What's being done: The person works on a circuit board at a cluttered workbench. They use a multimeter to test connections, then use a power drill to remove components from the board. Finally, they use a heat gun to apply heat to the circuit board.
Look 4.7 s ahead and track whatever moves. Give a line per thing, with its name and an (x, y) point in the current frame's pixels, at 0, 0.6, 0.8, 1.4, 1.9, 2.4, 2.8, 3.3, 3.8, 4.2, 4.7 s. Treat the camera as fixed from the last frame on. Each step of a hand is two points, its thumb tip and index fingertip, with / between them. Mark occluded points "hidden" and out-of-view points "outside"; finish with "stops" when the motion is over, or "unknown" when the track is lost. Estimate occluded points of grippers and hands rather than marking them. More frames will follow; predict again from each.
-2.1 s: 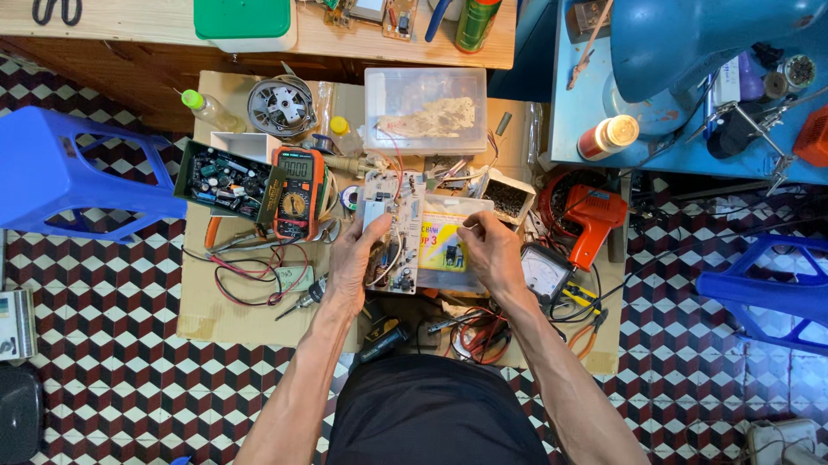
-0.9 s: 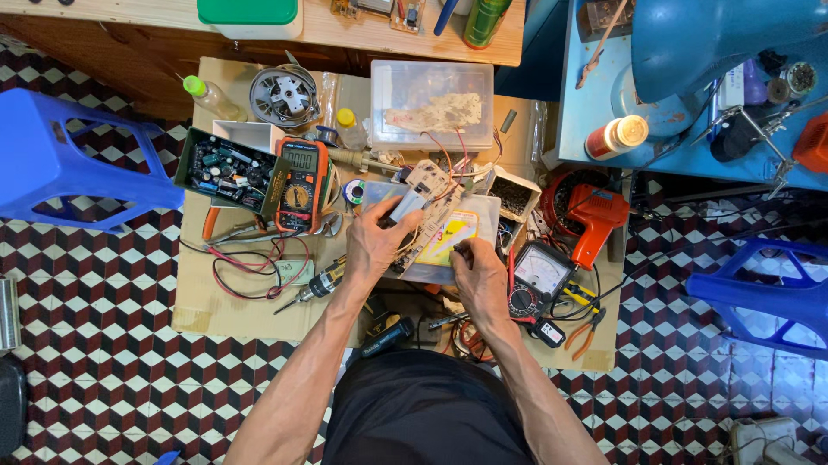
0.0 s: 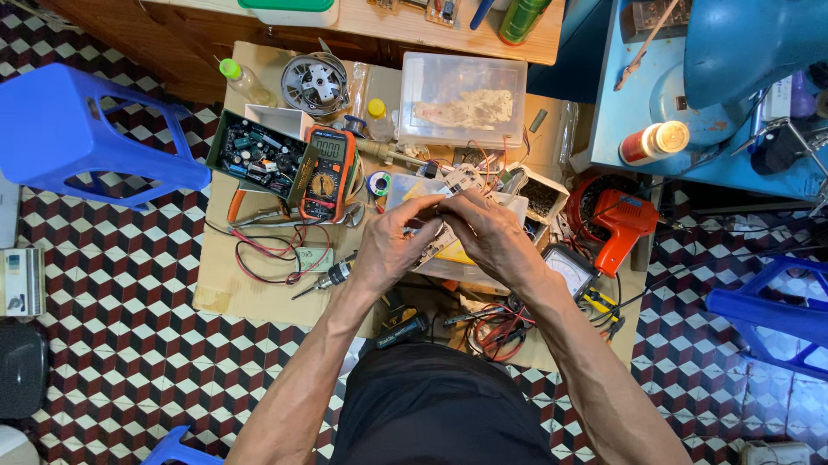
circuit board with heatsink and wires: (446, 200) (466, 203) (466, 203) (466, 203) (466, 203) (466, 203) (466, 203) (466, 203) (454, 219) (472, 213) (488, 220)
small black electronic component: (440, 211) (448, 222) (445, 227) (446, 236) (458, 235) (463, 238) (461, 238) (426, 216) (424, 211) (429, 212) hidden
left hand: (435, 224)/(435, 197) (433, 226)/(434, 215) (432, 232)/(434, 220) (432, 237)/(438, 226) (446, 237)/(450, 226) (453, 237)/(456, 226) (452, 236)/(456, 227) (420, 224)/(415, 214) (418, 216)/(414, 209) (425, 220)/(420, 211) (428, 229)/(427, 215)
right hand: (448, 220)/(442, 206) (465, 243)/(460, 232) (460, 247)/(460, 235) (453, 255)/(456, 244) (466, 253)/(458, 244) (472, 250)/(460, 244) (471, 250)/(459, 244) (486, 244)/(481, 238) (447, 246)/(444, 238) (462, 244)/(456, 226) (463, 245)/(451, 229)

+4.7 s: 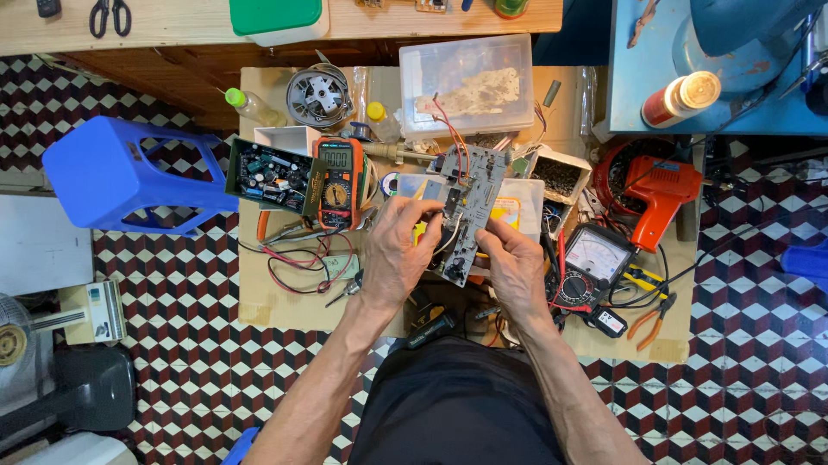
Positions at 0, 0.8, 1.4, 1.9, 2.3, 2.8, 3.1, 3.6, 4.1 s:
circuit board with heatsink and wires: (466, 212) (458, 212) (454, 207) (454, 204) (457, 204) (525, 169) (659, 86) (737, 45) (722, 40)
left hand: (439, 219)/(436, 205) (433, 239)/(428, 222) (440, 235)/(435, 221) (443, 234)/(440, 219) (442, 237)/(443, 219) (474, 216)/(477, 199) (530, 174)/(536, 157) (567, 156)/(572, 139) (559, 156)/(564, 139)
right hand: (481, 231)/(469, 215) (476, 237)/(467, 219) (481, 234)/(469, 216) (485, 235)/(473, 216) (486, 234)/(474, 215) (514, 215)/(504, 194) (568, 175)/(554, 159) (600, 158)/(582, 148) (592, 157)/(577, 145)

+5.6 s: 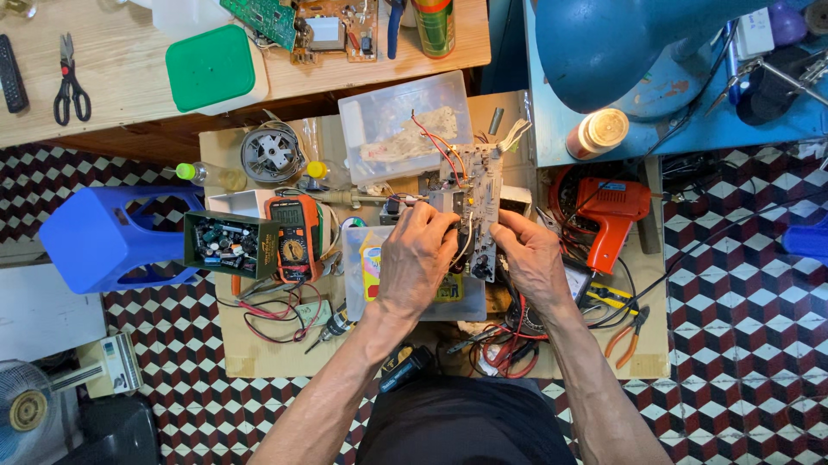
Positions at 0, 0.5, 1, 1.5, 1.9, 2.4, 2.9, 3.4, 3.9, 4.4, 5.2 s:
circuit board with heatsink and wires: (471, 211) (473, 213) (476, 209) (473, 209) (473, 213) (470, 216) (469, 213) (451, 226) (442, 236) (420, 229) (401, 269)
left hand: (454, 234)/(454, 220) (452, 234)/(453, 220) (454, 235)/(453, 223) (453, 241)/(426, 196) (449, 240)/(425, 198) (447, 235)/(428, 200) (450, 236)/(429, 210) (431, 230)/(417, 201) (417, 240)/(422, 214) (398, 227)/(404, 200) (373, 268)/(384, 244)
right hand: (492, 227)/(482, 211) (491, 229)/(480, 215) (492, 232)/(482, 216) (494, 242)/(485, 220) (490, 243)/(479, 224) (486, 242)/(476, 224) (486, 244)/(476, 225) (470, 244)/(463, 224) (455, 252)/(449, 236) (439, 246)/(433, 232) (435, 274)/(440, 267)

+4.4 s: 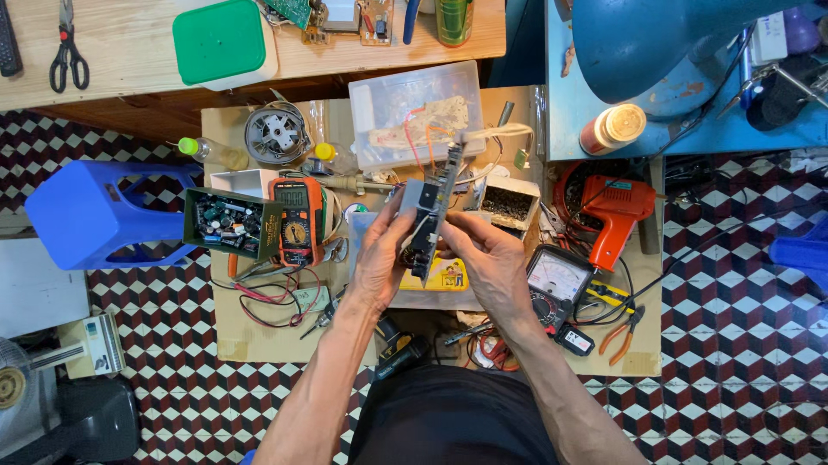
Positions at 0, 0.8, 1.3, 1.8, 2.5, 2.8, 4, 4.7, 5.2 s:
circuit board with heatsink and wires: (431, 214) (405, 255) (439, 255) (442, 262) (455, 241) (460, 254) stops
yellow and black cordless drill: (387, 333) (387, 333) (387, 333) (387, 333) (387, 333) (387, 333) (387, 333) (333, 360) (349, 332)
left hand: (409, 211)/(414, 186) (379, 252)/(390, 229) (410, 249)/(425, 228) (421, 265)/(419, 233) (438, 261)/(433, 227) (422, 241)/(437, 223) (342, 303)/(353, 300) (321, 391)/(328, 381) (312, 374)/(322, 370)
right hand: (451, 231)/(444, 218) (439, 263)/(444, 256) (492, 274)/(490, 265) (485, 293)/(483, 284) (480, 260)/(477, 251) (452, 233)/(446, 225) (595, 323)/(585, 316) (390, 333)/(399, 302) (408, 324)/(424, 300)

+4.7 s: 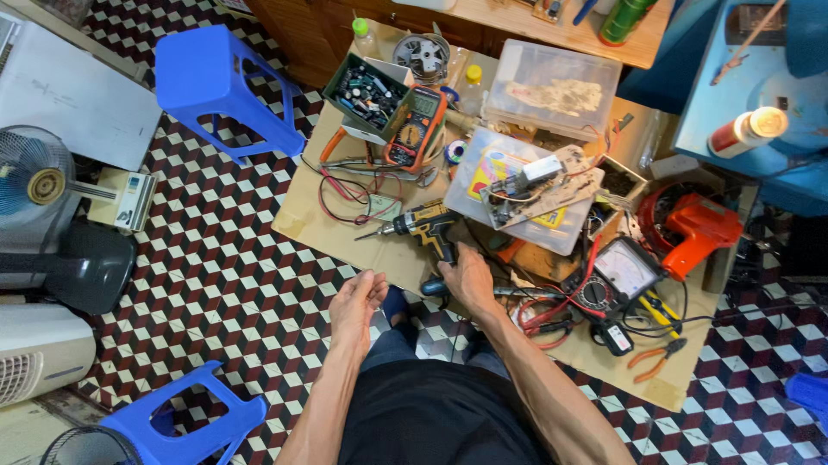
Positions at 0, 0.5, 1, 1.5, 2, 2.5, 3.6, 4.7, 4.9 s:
circuit board with heatsink and wires: (543, 189) (543, 189) (543, 189) (543, 189) (543, 189) (543, 189) (591, 185) stops
yellow and black cordless drill: (428, 225) (427, 225) (408, 251) outside outside outside outside outside outside
left hand: (367, 273)/(372, 272) (341, 273)/(347, 277) (313, 187)/(330, 184) (561, 185)/(567, 191) (631, 213)/(635, 216) (634, 204)/(640, 211) (579, 171)/(596, 138) (582, 166)/(587, 140) (582, 166)/(587, 140)
right hand: (440, 264)/(459, 242) (451, 270)/(474, 257) (433, 293)/(472, 274) (634, 385)/(633, 347) (687, 377)/(684, 361) (666, 354)/(675, 332) (663, 319)/(670, 297) (662, 282)/(657, 277) (657, 285)/(653, 281)

